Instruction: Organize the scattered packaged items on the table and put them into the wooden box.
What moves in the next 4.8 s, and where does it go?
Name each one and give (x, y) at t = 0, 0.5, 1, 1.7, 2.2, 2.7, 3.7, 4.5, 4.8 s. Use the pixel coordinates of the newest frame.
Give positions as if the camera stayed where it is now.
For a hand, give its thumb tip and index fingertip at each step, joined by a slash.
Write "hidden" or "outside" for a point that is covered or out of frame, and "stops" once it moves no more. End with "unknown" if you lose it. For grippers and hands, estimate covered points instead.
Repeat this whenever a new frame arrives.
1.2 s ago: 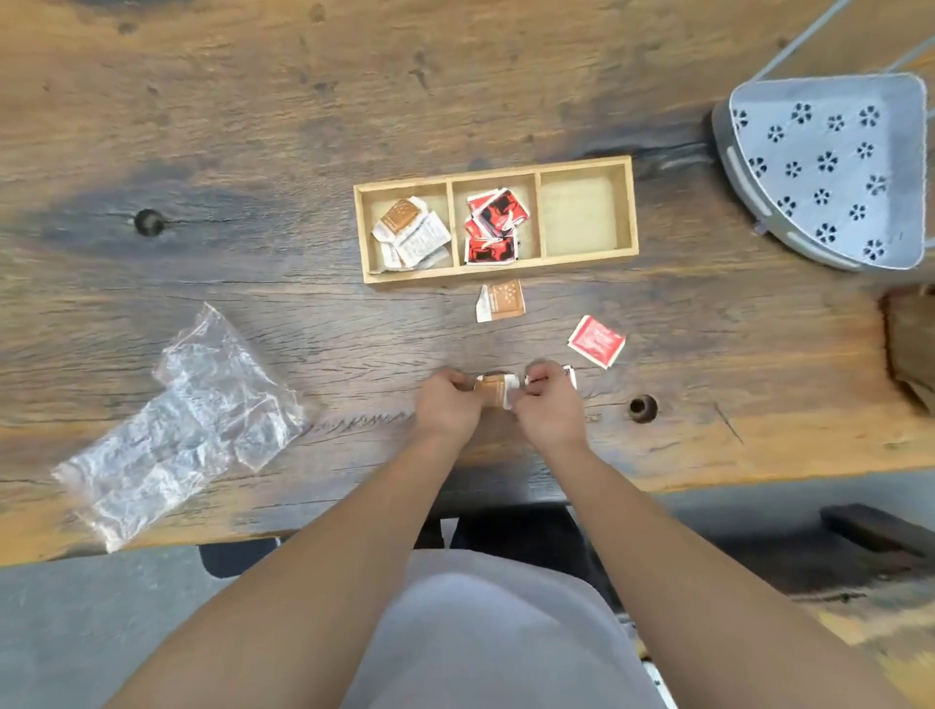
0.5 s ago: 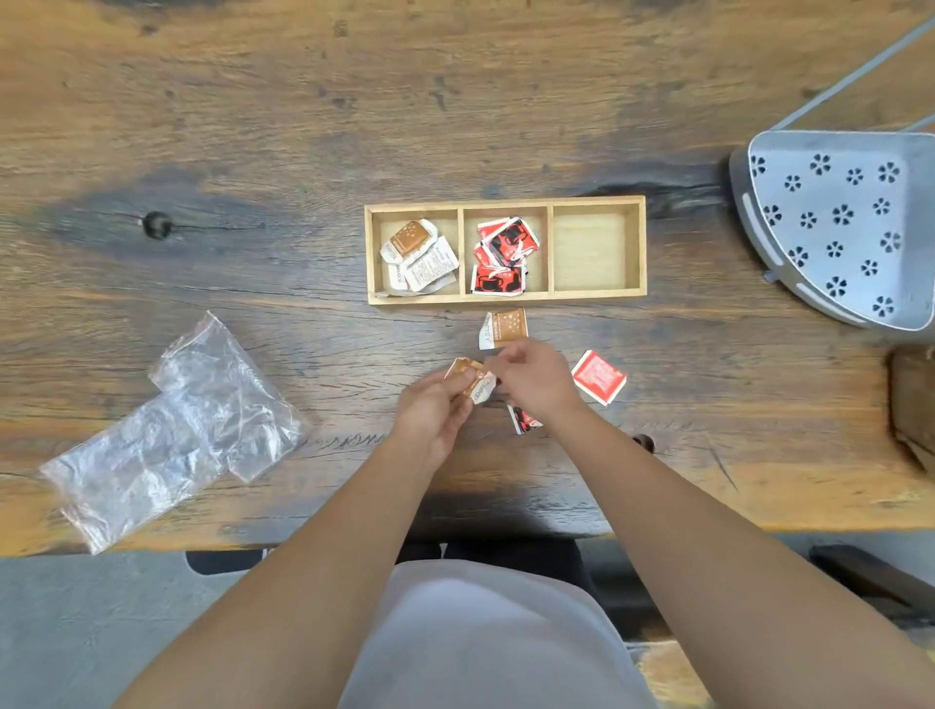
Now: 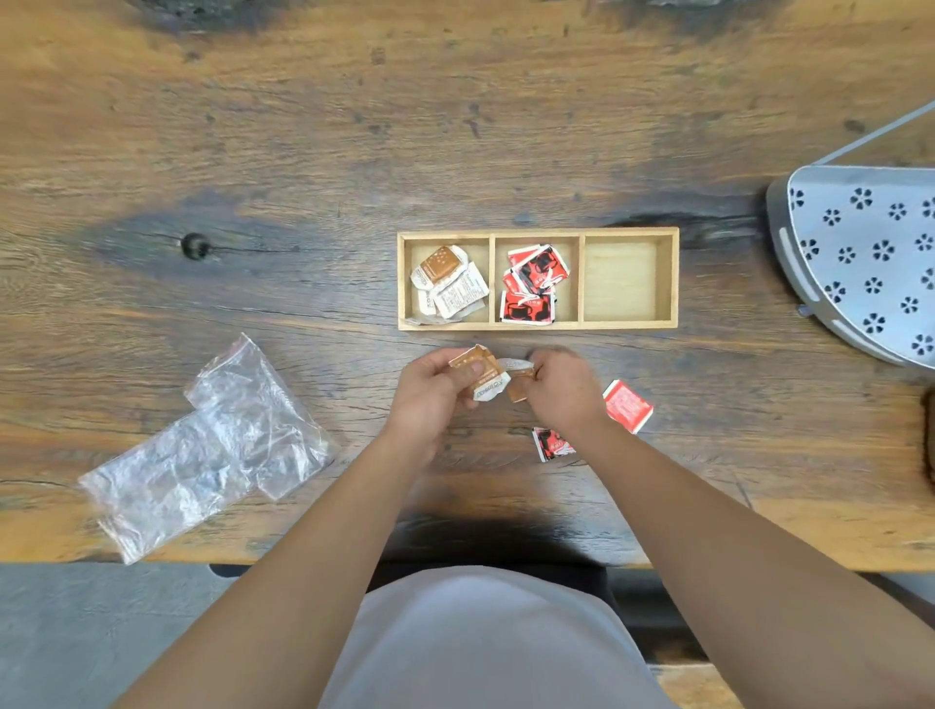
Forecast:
brown and white packet: (481, 371) (431, 319) (446, 286) (448, 307) (438, 304) (427, 302) stops
brown and white packet: (519, 379) (467, 298) (460, 283) (468, 307) stops
red and black packet: (552, 443) (552, 443) (552, 443) (552, 443) (552, 443) (576, 431) (505, 314) (526, 278) (525, 281)
red packet with white edges: (627, 406) (627, 406) (627, 406) (627, 406) (624, 404) (621, 403) (576, 306) (551, 266) (548, 283)
left hand: (481, 371)/(483, 361) (426, 318)/(421, 316) (429, 273)/(432, 266) (442, 302)/(436, 280) (455, 299)/(450, 276) (580, 430)/(559, 401) (503, 305)/(485, 297) (539, 295)/(518, 261) (533, 307)/(514, 281)
right hand: (518, 377)/(527, 383) (479, 299)/(489, 311) (464, 273)/(475, 273) (486, 300)/(468, 272) (478, 296)/(472, 262) (617, 422)/(637, 393) (584, 305)/(593, 303) (556, 277)/(573, 259) (544, 309)/(560, 279)

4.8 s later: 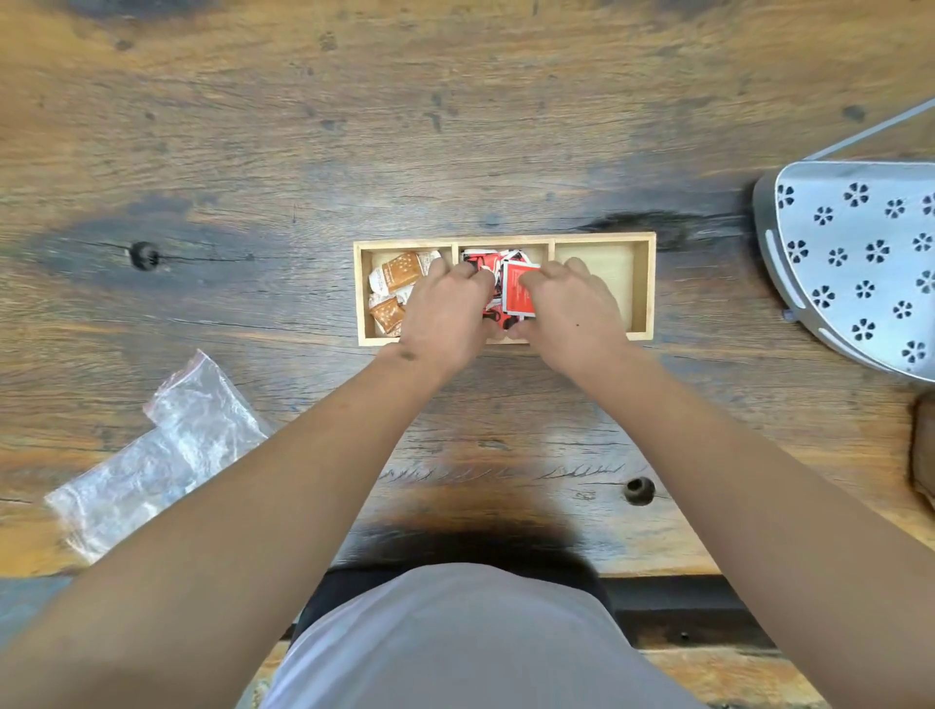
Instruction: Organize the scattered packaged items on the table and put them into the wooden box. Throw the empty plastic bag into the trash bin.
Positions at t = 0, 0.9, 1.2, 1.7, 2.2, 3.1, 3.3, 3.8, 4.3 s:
clear plastic zip bag: (120, 494) (120, 494) (120, 494) (126, 506) (116, 499) outside (102, 704) (232, 571) (245, 528)
clear plastic zip bag: (207, 414) (207, 414) (207, 414) (225, 424) (212, 428) (90, 623) (123, 601) (252, 521) (251, 496)
left hand: (499, 320)/(480, 292) (441, 377)/(442, 369) (257, 541)/(269, 547) (140, 551)/(158, 543) (147, 532)/(145, 542) outside outside (234, 580)/(234, 575) (230, 549)/(235, 539)
right hand: (512, 322)/(529, 288) (485, 352)/(474, 319) (361, 465)/(350, 461) (208, 461)/(258, 432) (219, 435)/(211, 447) (46, 648)/(48, 634) (95, 618)/(86, 615) (238, 532)/(247, 521) (245, 505)/(258, 493)

